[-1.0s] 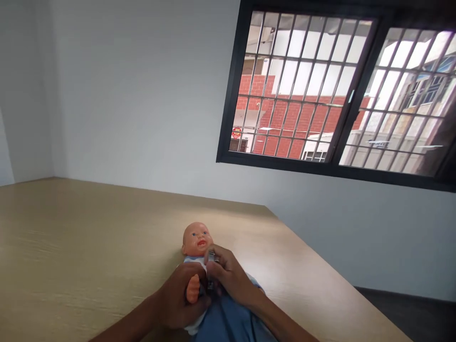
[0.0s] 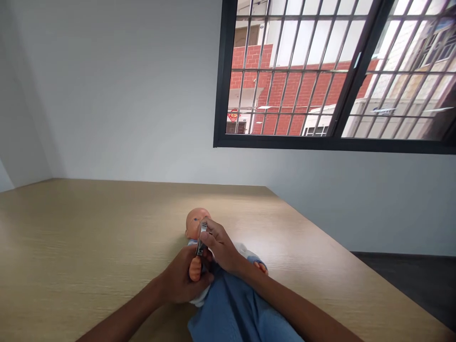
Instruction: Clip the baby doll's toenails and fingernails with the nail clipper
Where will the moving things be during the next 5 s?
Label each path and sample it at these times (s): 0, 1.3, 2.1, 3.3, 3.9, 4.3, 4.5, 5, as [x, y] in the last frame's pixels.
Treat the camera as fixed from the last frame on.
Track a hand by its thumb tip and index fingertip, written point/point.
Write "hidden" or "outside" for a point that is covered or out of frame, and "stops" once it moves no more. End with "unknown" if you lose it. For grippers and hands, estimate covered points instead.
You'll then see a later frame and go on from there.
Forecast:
left hand: [209, 275]/[209, 264] [210, 275]/[210, 266] [209, 274]/[211, 266] [209, 274]/[210, 266] [210, 274]/[208, 270] [210, 275]/[211, 268] [209, 276]/[212, 267] [209, 275]/[206, 273]
right hand: [200, 231]/[202, 238] [201, 236]/[207, 244] stops

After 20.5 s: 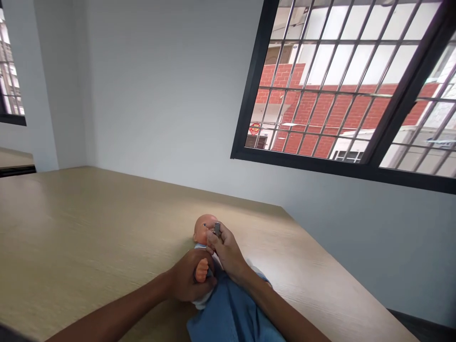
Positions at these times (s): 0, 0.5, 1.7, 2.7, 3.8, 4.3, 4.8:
metal nail clipper: [217, 231] [213, 259] [211, 264] stops
right hand: [208, 228]/[207, 227] [207, 265]/[210, 265] [194, 276]/[209, 269] stops

